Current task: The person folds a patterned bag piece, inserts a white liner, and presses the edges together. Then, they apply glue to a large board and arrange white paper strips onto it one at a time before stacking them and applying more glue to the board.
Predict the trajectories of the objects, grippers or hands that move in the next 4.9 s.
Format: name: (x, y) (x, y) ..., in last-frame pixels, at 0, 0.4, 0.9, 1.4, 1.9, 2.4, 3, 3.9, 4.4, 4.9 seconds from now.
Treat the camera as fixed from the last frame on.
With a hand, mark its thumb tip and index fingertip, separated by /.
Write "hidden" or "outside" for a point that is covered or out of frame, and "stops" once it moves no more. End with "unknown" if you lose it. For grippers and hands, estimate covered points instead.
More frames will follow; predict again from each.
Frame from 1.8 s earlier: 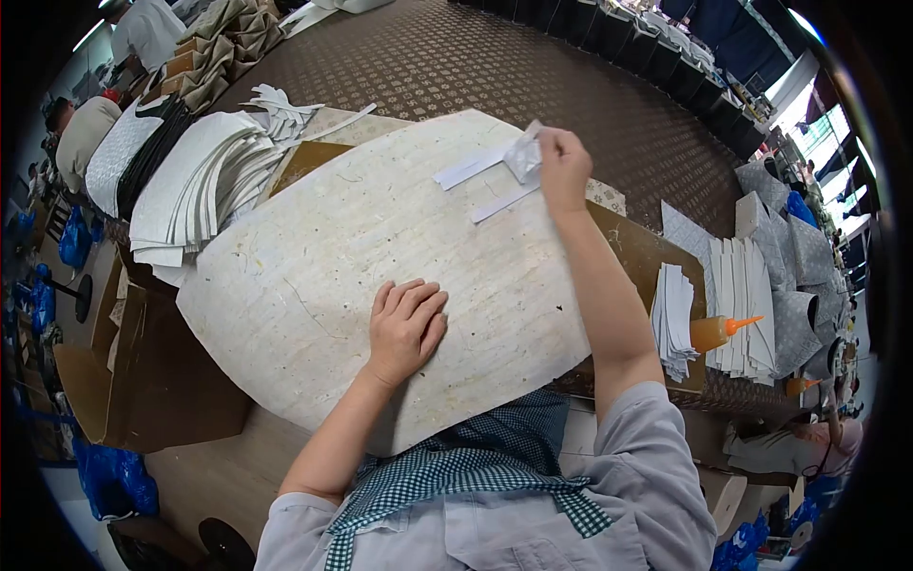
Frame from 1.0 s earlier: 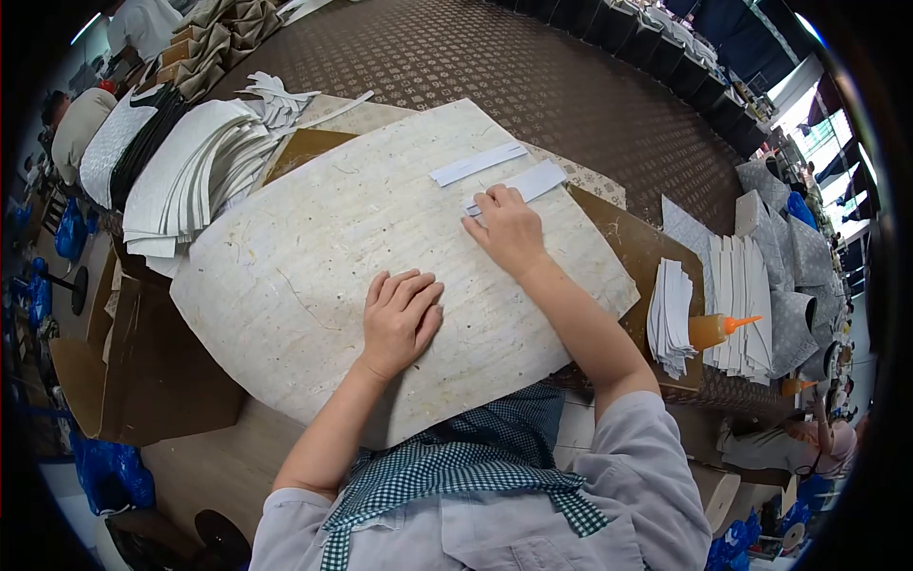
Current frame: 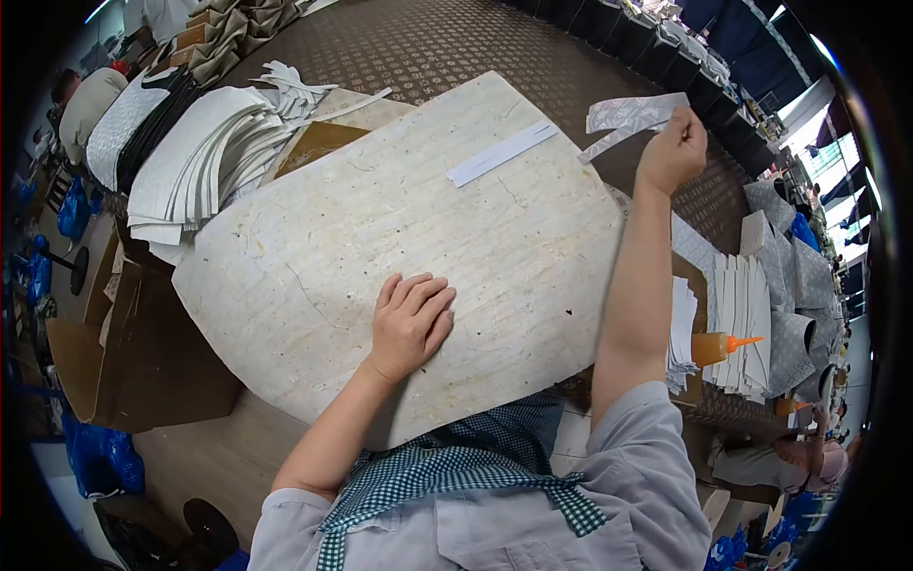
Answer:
large off-white board: (404, 257) (425, 232) (396, 267) (396, 267) (396, 267) (429, 239) (425, 242) (425, 242) (425, 242) (412, 233)
stack of white paper strips: (682, 331) (682, 331) (682, 331) (682, 331) (682, 331) (682, 333) (683, 335) (661, 345) (657, 334) (671, 336)
small bunch of white paper strips: (635, 114) (672, 99) (600, 122) (511, 157) (511, 156) (632, 114) (695, 328) hidden hidden hidden
white paper strip: (502, 153) (502, 153) (502, 153) (505, 156) (510, 162) (635, 125) hidden hidden hidden hidden
left hand: (447, 312)/(449, 293) (446, 312)/(451, 292) (446, 312)/(451, 292) (445, 313)/(449, 292) (446, 314)/(448, 294) (447, 313)/(451, 294) (448, 313)/(457, 299) (698, 317)/(710, 293) (673, 298)/(681, 258) (585, 320)/(597, 292)
right hand: (680, 108)/(681, 108) (719, 88)/(715, 94) (501, 143)/(505, 147) (451, 185)/(460, 173) (459, 184)/(460, 181) (692, 113)/(683, 115) (686, 360)/(690, 353) (674, 380)/(683, 369) (665, 400)/(696, 364) (705, 404)/(723, 387)

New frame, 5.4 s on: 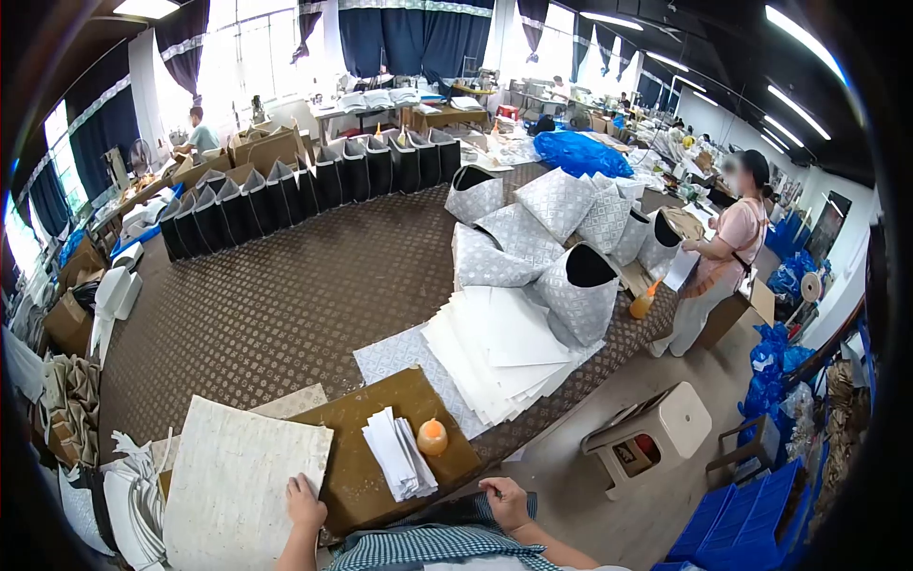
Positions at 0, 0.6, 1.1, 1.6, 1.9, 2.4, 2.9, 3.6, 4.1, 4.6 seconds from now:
large off-white board: (242, 478) (238, 480) (239, 477) (245, 477) (248, 481) (246, 493) (205, 483) (147, 445) (213, 495) (653, 405)
left hand: (315, 504)/(297, 475) (318, 495)/(293, 465) (317, 493)/(295, 462) (319, 484)/(297, 453) (320, 487)/(298, 458) (307, 482)/(295, 465) (200, 473)/(211, 471) (203, 505)/(194, 461) outside/(363, 563) unknown
right hand: (489, 488)/(483, 482) (501, 432)/(503, 412) (492, 448)/(495, 422) (493, 446)/(496, 420) (493, 446)/(496, 420) (499, 441)/(498, 422) (426, 446)/(427, 434) (273, 490)/(251, 463) outside outside

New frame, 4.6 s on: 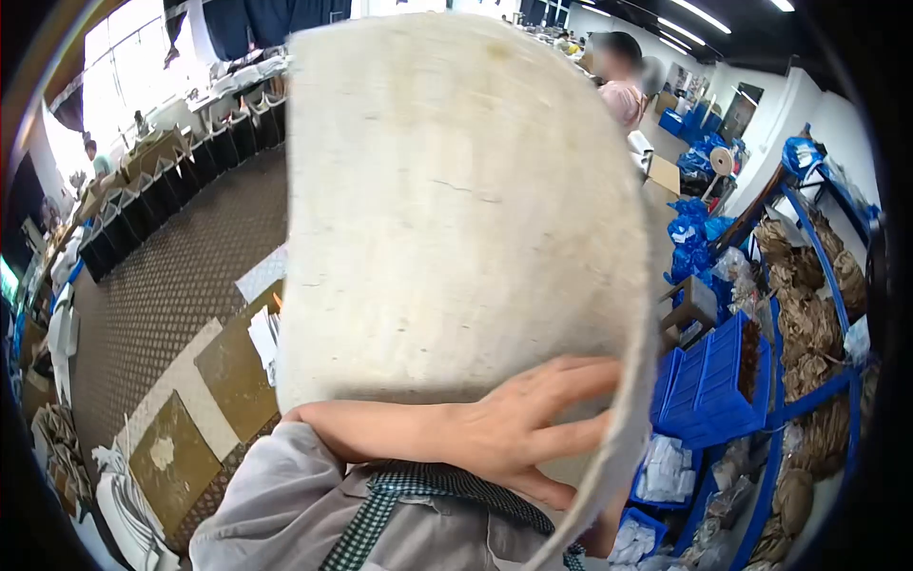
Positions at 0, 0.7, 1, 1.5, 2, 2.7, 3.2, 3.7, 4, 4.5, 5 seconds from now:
large off-white board: (456, 228) (554, 358) (583, 404) (569, 440) (549, 348) (191, 285) (172, 312) (212, 364) (203, 359) stops
left hand: (570, 503)/(620, 398) (539, 346)/(555, 330) (492, 366)/(498, 362) (464, 407)/(465, 401) (351, 400)/(373, 398) (99, 417)/(102, 405) (142, 448)/(142, 445) (159, 454)/(157, 453) (152, 440)/(141, 445) (199, 428)/(184, 410) (191, 424)/(175, 405)
right hand: (597, 411)/(591, 397) (589, 437)/(592, 436) (596, 440)/(593, 447) (627, 440)/(626, 435) (684, 363)/(693, 335) (140, 74)/(160, 56) (175, 242)/(179, 244) (230, 352)/(238, 330) (201, 375)/(194, 345) (210, 418)/(199, 387) (213, 417)/(207, 399)

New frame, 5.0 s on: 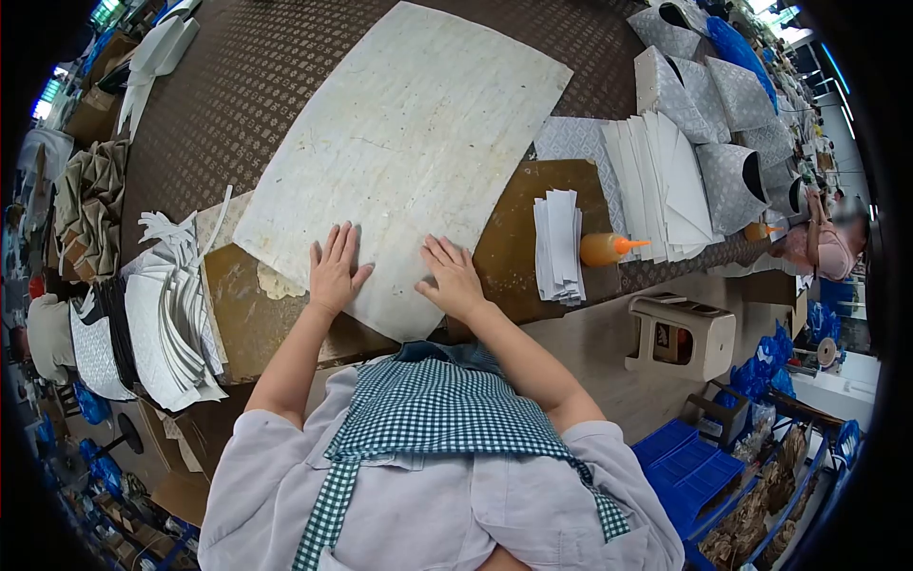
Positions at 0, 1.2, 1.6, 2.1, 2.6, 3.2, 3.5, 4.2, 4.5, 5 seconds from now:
glue bottle with orange nozzle: (602, 248) (605, 248) (604, 247) (605, 249) (531, 254) (432, 274) (531, 227) (592, 76) (585, 88) (567, 140)
stack of white paper strips: (559, 247) (560, 268) (574, 278) (339, 288) (207, 328) stops
left hand: (369, 268)/(354, 229) (513, 258)/(498, 248) (551, 262)/(534, 259) (314, 339)/(304, 325) (230, 343)/(245, 338) (430, 276)/(405, 246) (532, 233)/(504, 198) (403, 324)/(352, 314) stops
right hand: (423, 282)/(424, 252) (602, 274)/(625, 245) (593, 268)/(607, 238) (591, 259)/(608, 234) (529, 270)/(545, 236) (473, 302)/(463, 238) (564, 241)/(545, 202) (593, 72)/(605, 72) (583, 89)/(599, 89) (573, 145)/(581, 141)

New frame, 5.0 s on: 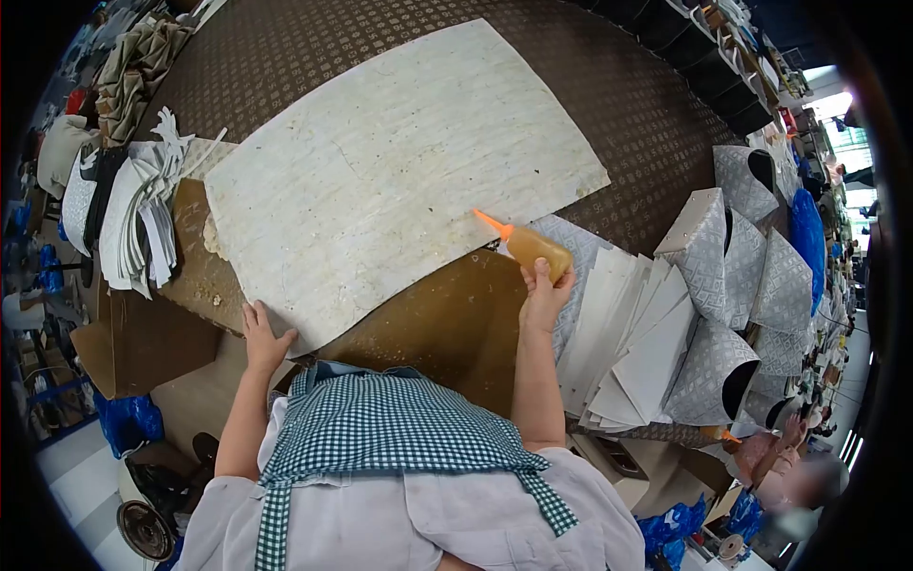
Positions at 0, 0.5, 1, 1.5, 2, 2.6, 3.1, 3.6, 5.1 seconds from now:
large off-white board: (399, 171) (399, 171) (386, 182) (385, 185) (385, 183) (392, 184) (391, 184) (386, 185) (397, 187)
glue bottle with orange nozzle: (536, 250) (441, 299) (443, 282) (408, 272) (450, 234) (412, 248) (365, 256) (383, 265) (578, 175)
left hand: (290, 335)/(254, 302) (256, 322)/(227, 300) (254, 322)/(255, 309) (254, 323)/(257, 314) (256, 322)/(258, 315) (257, 322)/(258, 312) (255, 323)/(255, 318) (244, 324)/(246, 314) (238, 290)/(213, 268)
right hand: (540, 258)/(558, 257) (442, 310)/(467, 291) (448, 290)/(472, 279) (408, 282)/(438, 270) (440, 244)/(480, 233) (406, 264)/(441, 249) (361, 273)/(396, 248) (379, 282)/(412, 254) (572, 178)/(597, 190)

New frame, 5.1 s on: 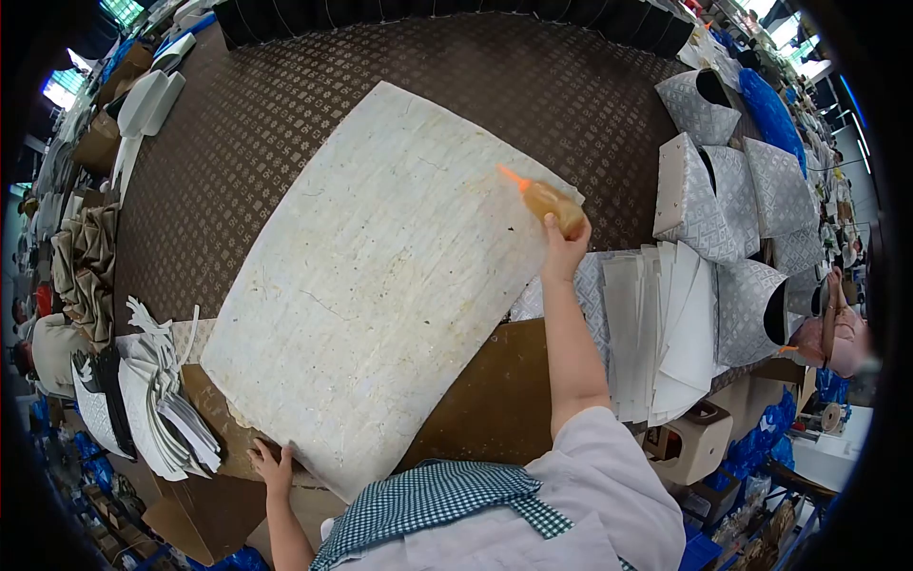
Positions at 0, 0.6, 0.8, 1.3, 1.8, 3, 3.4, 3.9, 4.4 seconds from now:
glue bottle with orange nozzle: (551, 206) (481, 273) (503, 238) (425, 348) (345, 433) (294, 388) (329, 294) (293, 301) (275, 343)
left hand: (287, 449)/(254, 437) (292, 449)/(254, 438) (293, 447)/(255, 438) (294, 443)/(255, 438) (301, 471)/(263, 444) stops
right hand: (548, 214)/(575, 209) (484, 290)/(503, 265) (498, 251)/(523, 240) (428, 365)/(451, 339) (354, 449)/(362, 414) (298, 402)/(307, 369) (328, 310)/(355, 283) (287, 318)/(309, 292) (277, 356)/(288, 322)

